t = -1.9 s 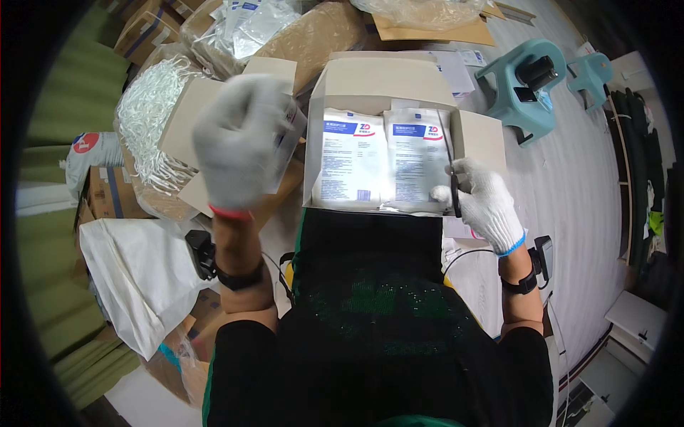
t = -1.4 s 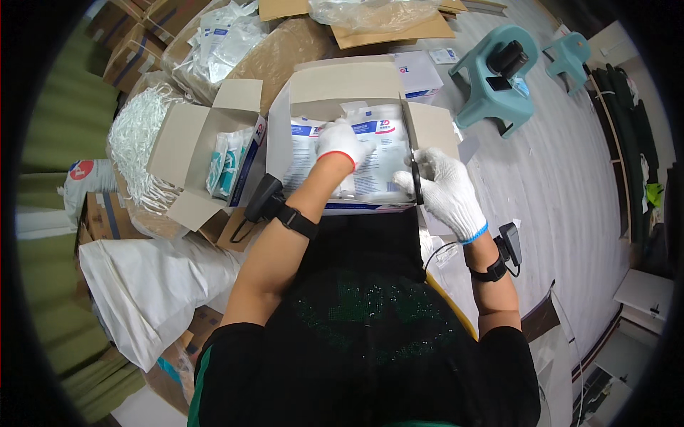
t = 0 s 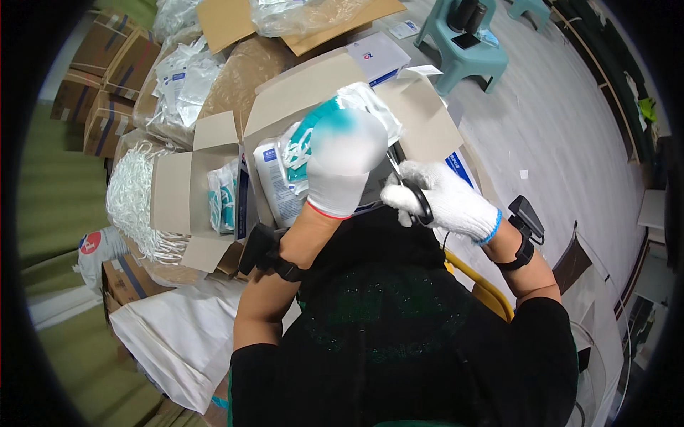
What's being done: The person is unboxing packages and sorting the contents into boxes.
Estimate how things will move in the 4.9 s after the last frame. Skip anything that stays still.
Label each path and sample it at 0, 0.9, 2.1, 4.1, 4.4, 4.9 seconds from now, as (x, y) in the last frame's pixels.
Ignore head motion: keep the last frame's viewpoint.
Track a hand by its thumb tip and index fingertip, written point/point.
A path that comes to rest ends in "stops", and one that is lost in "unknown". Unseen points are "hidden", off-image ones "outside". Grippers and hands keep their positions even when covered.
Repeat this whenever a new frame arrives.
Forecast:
black-handled scissors: (400, 175) (393, 166) (338, 182) (388, 176) (378, 171) (393, 187)
bunch of mask packets: (333, 137) (118, 213) (217, 206) stops
bunch of mask packets: hidden (355, 151) (355, 151) (327, 155) (332, 169) (308, 167)
left hand: (363, 150)/(361, 149) (116, 210)/(108, 219) (344, 158)/(354, 164) (324, 170)/(309, 164) (342, 170)/(341, 168) (282, 173)/(287, 152)
right hand: (384, 197)/(395, 201) (384, 210)/(394, 168) (364, 227)/(375, 201) (391, 196)/(395, 198) (382, 183)/(398, 201) (406, 235)/(395, 207)

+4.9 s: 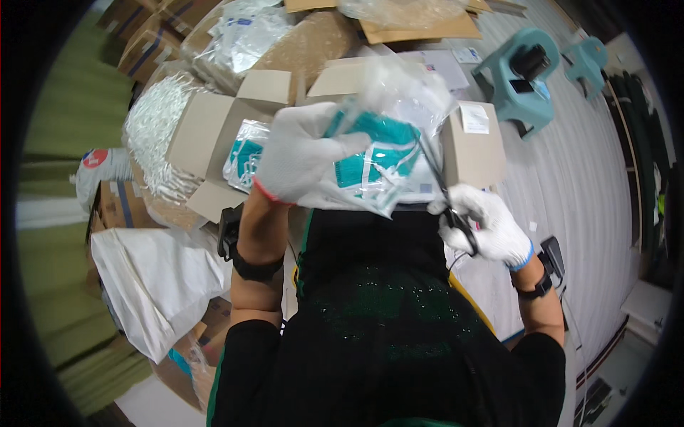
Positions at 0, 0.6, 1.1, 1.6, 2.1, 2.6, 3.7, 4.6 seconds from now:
black-handled scissors: (445, 192) (446, 158) (445, 151) (431, 164) (434, 166) (435, 156) (415, 181) (409, 162)
bunch of mask packets: (379, 144) (255, 156) (247, 153) stops
bunch of mask packets: (341, 141) (341, 141) (341, 141) (346, 157) (355, 154) (346, 144) (369, 155) (375, 167)
left hand: (357, 139)/(367, 121) (261, 160)/(256, 154) (397, 147)/(390, 126) (366, 146)/(343, 119) (382, 155)/(351, 132) (349, 156)/(336, 150) (369, 166)/(359, 159) (371, 163)/(371, 159)
right hand: (443, 240)/(439, 211) (440, 200)/(438, 177) (430, 178)/(435, 161) (421, 186)/(432, 168) (426, 184)/(437, 171) (428, 177)/(430, 170) (411, 201)/(421, 206) (391, 171)/(408, 193)

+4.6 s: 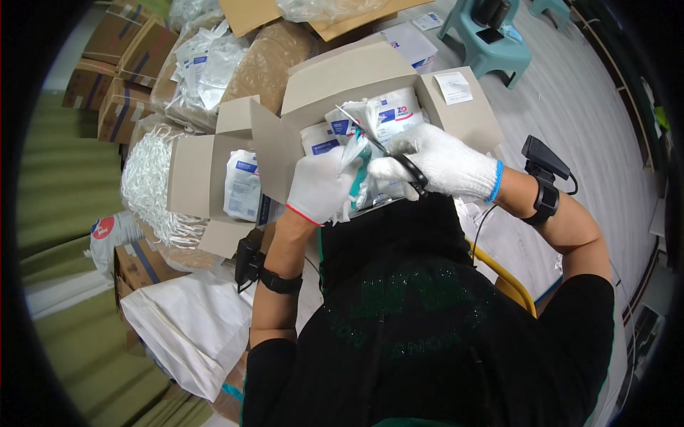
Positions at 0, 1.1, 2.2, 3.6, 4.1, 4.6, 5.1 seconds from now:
black-handled scissors: (387, 153) (385, 144) (382, 166) (443, 184) (408, 132) (427, 119) (430, 123)
bunch of mask packets: (359, 165) (359, 169) (355, 177) (314, 149) (249, 182) (234, 187) (234, 187)
bunch of mask packets: (399, 120) (399, 120) (399, 120) (399, 120) (399, 120) (399, 120) (398, 140)
left hand: (354, 163)/(354, 159) (349, 140)/(352, 158) (352, 154)/(345, 153) (298, 189)/(282, 161) (256, 187)/(251, 187) (186, 166)/(189, 151) (383, 129)/(361, 138)
right hand: (370, 169)/(397, 182) (375, 157)/(383, 170) (366, 187)/(391, 189) (465, 248)/(430, 206) (407, 168)/(412, 144) (417, 155)/(417, 136) (418, 156)/(417, 138)

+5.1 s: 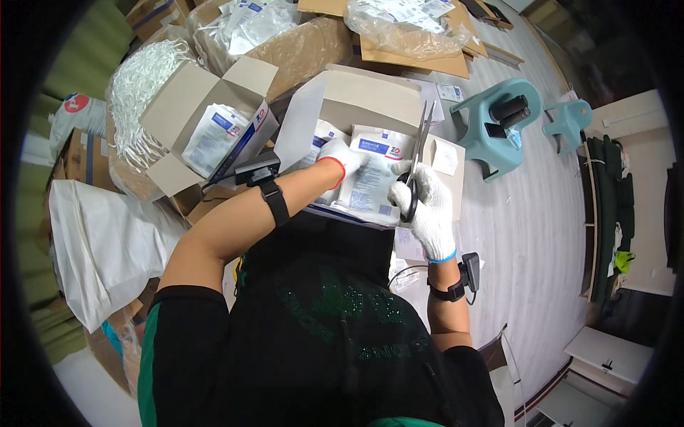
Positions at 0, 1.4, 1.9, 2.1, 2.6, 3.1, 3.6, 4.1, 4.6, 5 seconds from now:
black-handled scissors: (414, 169) (404, 204) (423, 212) (427, 195) (411, 176) (416, 125) (399, 129) (424, 132) (436, 142) (448, 138)
bunch of mask packets: (373, 173) (361, 149) (366, 161) (365, 156) (358, 154) (364, 157) (357, 159) (365, 159) (377, 168) (374, 172)
left hand: (365, 158)/(341, 155) (367, 163)/(348, 119) (355, 157)/(359, 121) (351, 141)/(358, 116) (343, 141)/(370, 107) (344, 149)/(361, 124) (349, 158)/(366, 138) (360, 154)/(365, 146) (385, 155)/(389, 135) (374, 158)/(370, 139)
right hand: (389, 190)/(396, 176) (390, 221)/(396, 226) (412, 224)/(416, 240) (412, 206)/(416, 220) (394, 194)/(403, 192) (398, 155)/(414, 118) (379, 154)/(390, 125) (400, 145)/(416, 124) (408, 153)/(426, 133) (423, 148)/(436, 129)

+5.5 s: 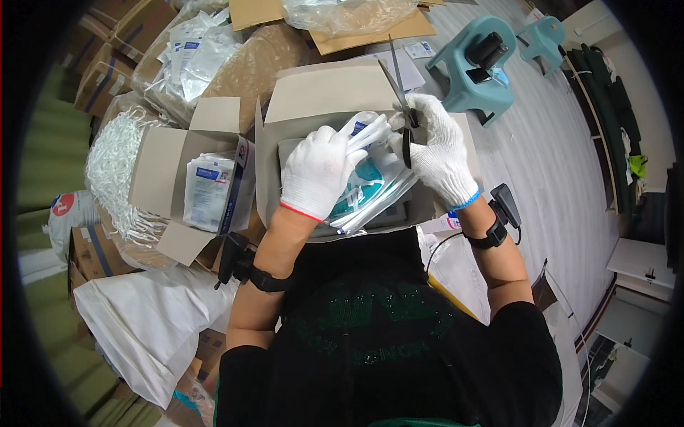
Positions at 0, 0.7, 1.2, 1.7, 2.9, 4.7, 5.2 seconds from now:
black-handled scissors: (407, 111) (434, 135) (415, 221) (408, 219) (413, 240) (430, 210) (444, 203)
bunch of mask packets: (367, 173) (374, 176) (362, 171) (363, 174) (357, 167) (236, 180) (228, 183)
left hand: (358, 154)/(344, 136) (353, 165)/(353, 155) (376, 186)/(374, 185) (379, 189)/(376, 189) (361, 174)/(360, 174) (222, 164)/(211, 155) (219, 174)/(210, 158)
right hand: (400, 135)/(403, 104) (411, 151)/(417, 127) (407, 247)/(414, 251) (397, 233)/(406, 242) (403, 278)/(406, 265) (404, 232)/(419, 204) (413, 222)/(430, 194)

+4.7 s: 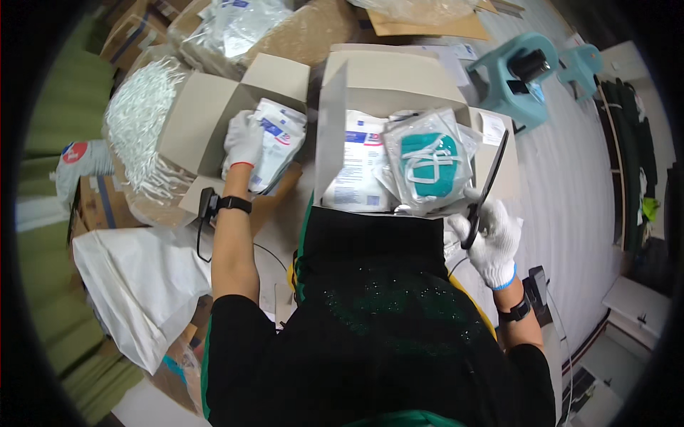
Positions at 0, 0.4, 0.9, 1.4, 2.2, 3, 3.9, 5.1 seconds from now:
black-handled scissors: (479, 205) (493, 200) (459, 191) (482, 202) (488, 199) (477, 181) (497, 194) (482, 216)
bunch of mask packets: (270, 143) (264, 143) (252, 144) stops
bunch of mask packets: (429, 160) (429, 160) (429, 160) (433, 165) (430, 134) (419, 150) (428, 147) (219, 75)
left hand: (260, 124)/(249, 112) (287, 120)/(281, 101) (477, 173)/(468, 183) (428, 153)/(416, 123) (415, 137)/(410, 128) (398, 151)/(396, 131) (410, 154)/(411, 147) (162, 64)/(147, 62)
right hand: (451, 221)/(469, 197) (462, 212)/(480, 190) (455, 232)/(469, 194) (482, 222)/(481, 206) (487, 221)/(483, 205) (482, 200)/(477, 188) (489, 215)/(491, 191) (467, 239)/(471, 216)

